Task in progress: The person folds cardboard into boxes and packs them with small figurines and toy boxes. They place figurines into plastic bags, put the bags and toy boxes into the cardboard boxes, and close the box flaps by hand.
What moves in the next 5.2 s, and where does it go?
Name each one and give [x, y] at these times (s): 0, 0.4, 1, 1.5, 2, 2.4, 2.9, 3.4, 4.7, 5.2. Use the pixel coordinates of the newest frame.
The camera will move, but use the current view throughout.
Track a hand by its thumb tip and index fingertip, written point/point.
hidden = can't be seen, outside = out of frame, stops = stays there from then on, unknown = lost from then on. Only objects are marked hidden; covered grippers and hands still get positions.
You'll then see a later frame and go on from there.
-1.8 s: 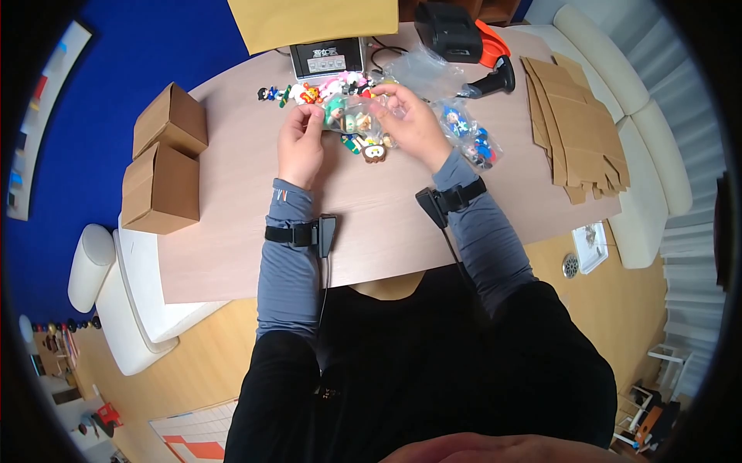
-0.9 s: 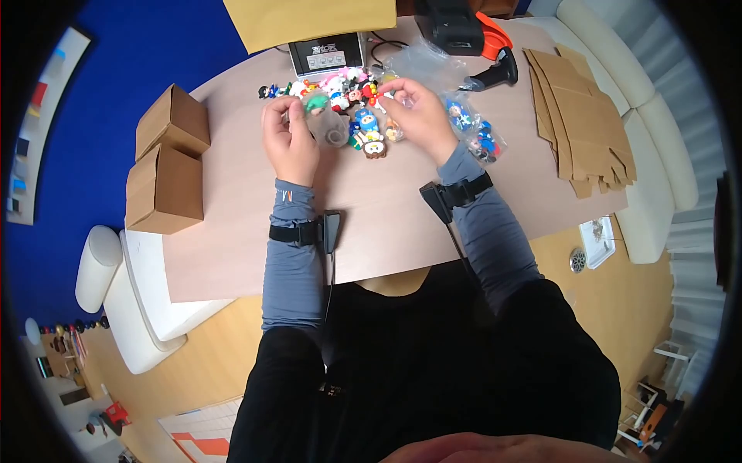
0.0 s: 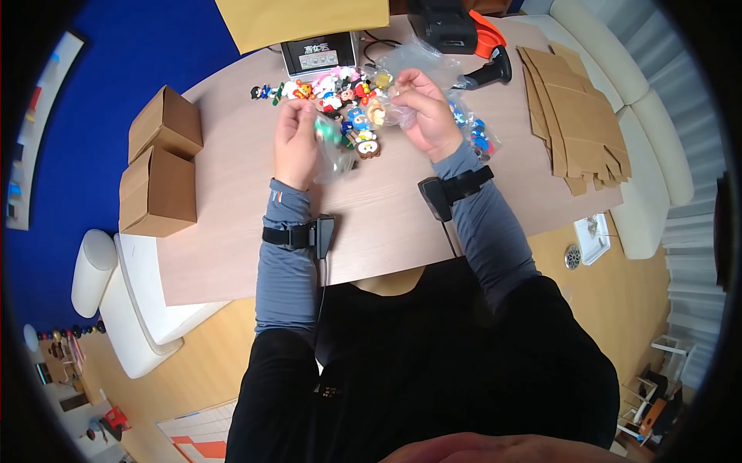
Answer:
green figurine: [327, 131] [337, 167] [327, 157] [321, 149] [324, 149] [343, 158] [335, 158] [331, 164] [309, 138] [329, 131]
clear plastic bag: [332, 150] [332, 185] [328, 173] [321, 163] [323, 164] [340, 167] [331, 168] [327, 174] [318, 150] [337, 148]
yellow and tan figurine: [377, 115] [363, 119] [350, 115] [329, 116] [327, 115] [335, 117] [345, 119] [356, 121] [344, 155] [344, 155]
clear plastic bag: [391, 112] [379, 116] [363, 113] [349, 110] [346, 111] [359, 126] [354, 121] [356, 120] [400, 73] hidden
left hand: [309, 107]/[315, 108] [350, 122]/[356, 125] [326, 114]/[333, 116] [306, 107]/[310, 108] [313, 109]/[315, 110] [346, 121]/[348, 118] [342, 118]/[339, 110] [341, 119]/[340, 114] [274, 104]/[291, 111] [298, 108]/[307, 125]
right hand: [396, 99]/[398, 79] [387, 108]/[390, 89] [383, 95]/[384, 83] [387, 90]/[388, 85] [384, 92]/[385, 86] [354, 138]/[343, 112] [354, 115]/[348, 112] [365, 99]/[351, 100] [410, 73]/[406, 63] [342, 144]/[336, 128]

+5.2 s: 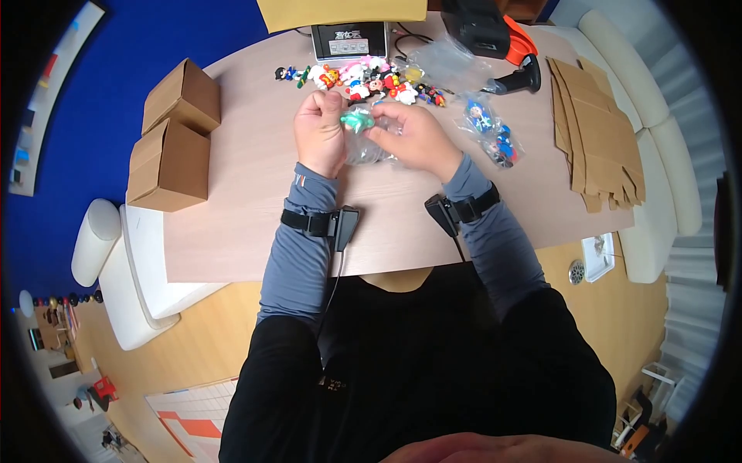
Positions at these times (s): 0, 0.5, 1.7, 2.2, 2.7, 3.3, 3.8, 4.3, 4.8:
green figurine: [357, 119] [380, 117] [344, 106] [373, 109] [353, 107] [365, 101] [366, 109] [374, 108] [375, 100]
clear plastic bag: [364, 138] [384, 128] [355, 109] [385, 111] [367, 110] [378, 97] [380, 113] [383, 109] [383, 104]
left hand: [329, 92]/[335, 111] [369, 104]/[375, 105] [319, 89]/[335, 89] [363, 103]/[359, 99] [344, 95]/[339, 94] [352, 91]/[363, 82] [356, 97]/[359, 99] stops
right hand: [370, 134]/[364, 118] [392, 110]/[386, 103] [395, 96]/[388, 99] [397, 102]/[389, 98] [382, 115]/[370, 101] [403, 87]/[385, 97] [377, 117]/[372, 103] [375, 115]/[371, 96] [380, 110]/[375, 85]

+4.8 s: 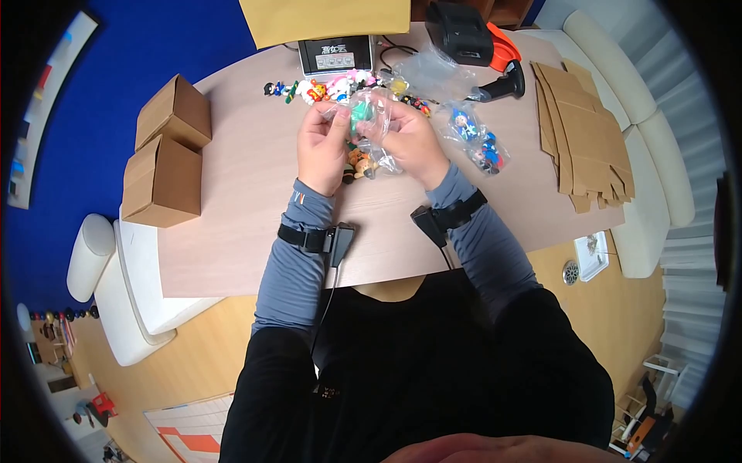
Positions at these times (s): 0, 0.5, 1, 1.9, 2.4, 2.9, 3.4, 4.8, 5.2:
clear plastic bag: [369, 118] [366, 124] [359, 116] [353, 105] [325, 104] [369, 127] [369, 123] [426, 77] [441, 75]
clear plastic bag: [390, 160] [392, 162] [394, 157] [397, 149] [408, 149] [396, 146] [377, 150] [430, 82] [450, 83]
left hand: [344, 111]/[347, 113] [344, 112]/[342, 113] [323, 105]/[327, 105] [327, 108]/[331, 111] [294, 105]/[298, 103] [357, 117]/[356, 115] [371, 129]/[367, 105] [346, 117]/[347, 117] [344, 117]/[344, 116]
right hand: [365, 124]/[360, 99] [362, 134]/[360, 112] [357, 131]/[362, 112] [383, 110]/[376, 98] [383, 111]/[386, 99] [415, 110]/[393, 86] [374, 123]/[371, 99] [443, 95]/[444, 88] [373, 159]/[375, 161]

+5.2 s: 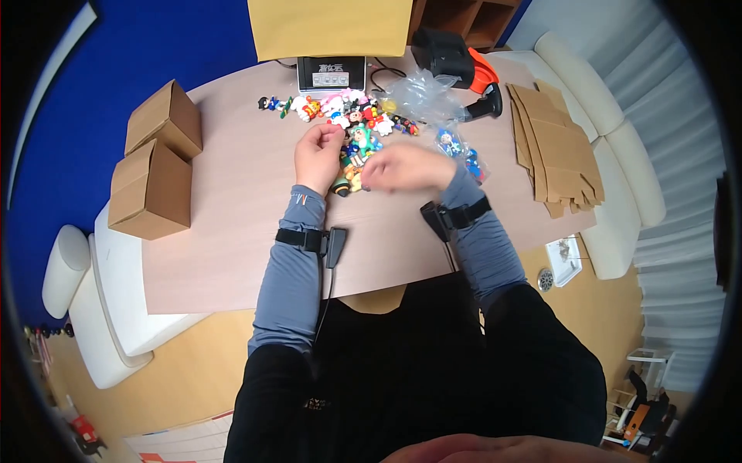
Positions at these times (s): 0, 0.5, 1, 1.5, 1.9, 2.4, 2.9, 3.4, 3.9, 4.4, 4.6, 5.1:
brown cardboard box: [151, 190] [151, 190] [151, 190] [159, 190] [183, 199] [255, 197] [281, 194] [331, 196] [342, 197] [355, 199] [351, 199] [348, 205]
left hand: [341, 133]/[341, 132] [337, 129]/[337, 128] [168, 140]/[151, 135] [151, 182]/[125, 174] [187, 197]/[146, 186] [262, 219]/[225, 199] [275, 204]/[254, 159] [345, 212]/[317, 159] [359, 202]/[327, 149] [313, 151]/[313, 115] [268, 140]/[289, 90] [354, 202]/[340, 199]
right hand: [371, 171]/[371, 173] [361, 173]/[347, 170] [361, 176]/[345, 172] [359, 177]/[345, 174] [358, 177]/[345, 174] [359, 178]/[345, 176] [362, 179]/[345, 175] [363, 163]/[344, 142] [361, 171]/[347, 141] [368, 166]/[350, 140] [364, 164]/[347, 141] [366, 165]/[352, 145]

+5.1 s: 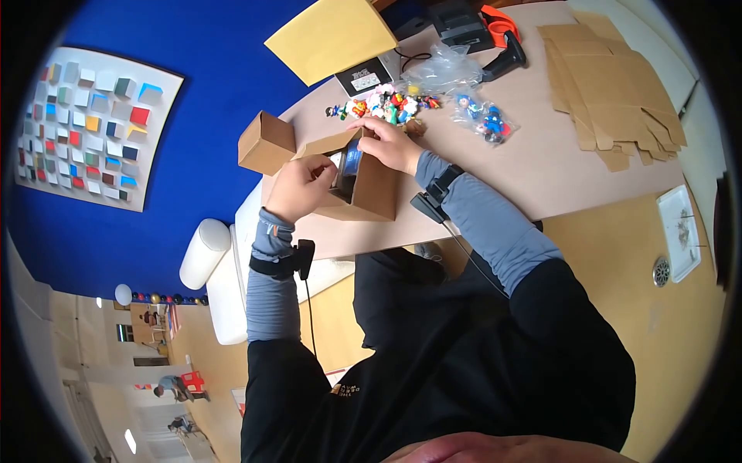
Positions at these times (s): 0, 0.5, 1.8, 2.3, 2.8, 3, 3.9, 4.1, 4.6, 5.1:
brown cardboard box: [350, 176] [338, 177] [300, 167] [297, 173] [301, 172] [305, 163] [275, 142] [305, 116] hidden hidden
left hand: [333, 172]/[331, 172] [368, 191]/[351, 205] [309, 197]/[317, 182] [299, 202]/[308, 184] [305, 202]/[310, 184] [304, 203]/[308, 185] [310, 202]/[312, 184] [318, 199]/[315, 183] [323, 198]/[318, 184] [325, 198]/[317, 185]
right hand: [361, 145]/[349, 133] [359, 143]/[355, 134] [296, 184]/[289, 135] [304, 179]/[286, 154] [299, 149]/[291, 131] [297, 119]/[299, 110] [241, 78]/[240, 71] [283, 22]/[284, 14] unknown

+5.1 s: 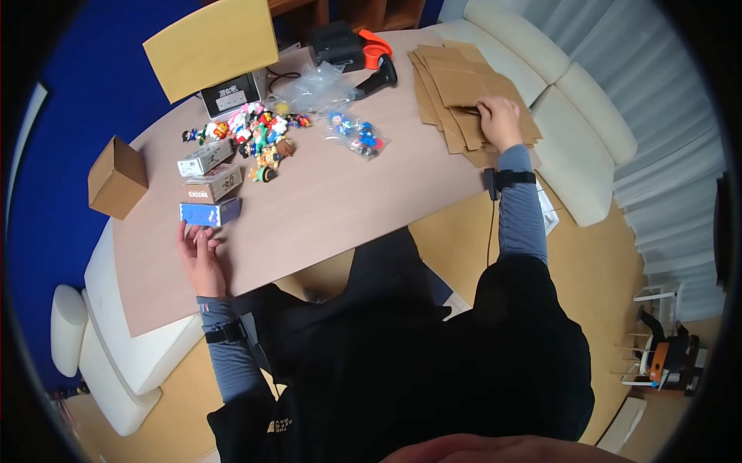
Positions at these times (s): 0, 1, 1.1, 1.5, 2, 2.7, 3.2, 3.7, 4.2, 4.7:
brown cardboard box: [117, 177] [117, 177] [117, 177] [120, 177] [124, 192] [150, 241] [155, 286] [227, 255] [267, 211] [255, 220]
small blue patterned toy box: [210, 213] [210, 213] [210, 213] [210, 213] [210, 213] [210, 213] [178, 217] [165, 214] [165, 214] hidden
small brown and white toy box: [215, 184] [215, 184] [215, 184] [215, 184] [215, 184] [215, 184] [207, 190] [189, 193] [189, 193] hidden
left hand: [199, 233]/[186, 219] [167, 225]/[157, 219] [144, 210]/[130, 205] [120, 160]/[92, 168] [120, 194]/[101, 188] [141, 250]/[113, 220] [149, 298]/[117, 267] [230, 276]/[191, 235] [268, 236]/[239, 179] [206, 193]/[204, 154]
right hand: [486, 108]/[481, 101] [266, 216]/[266, 212] [254, 215]/[256, 212] [250, 191]/[251, 190] [252, 186]/[253, 186] [249, 202]/[250, 203] [217, 239]/[207, 225] [249, 190]/[244, 182] [290, 206]/[273, 163] [286, 193]/[278, 162]

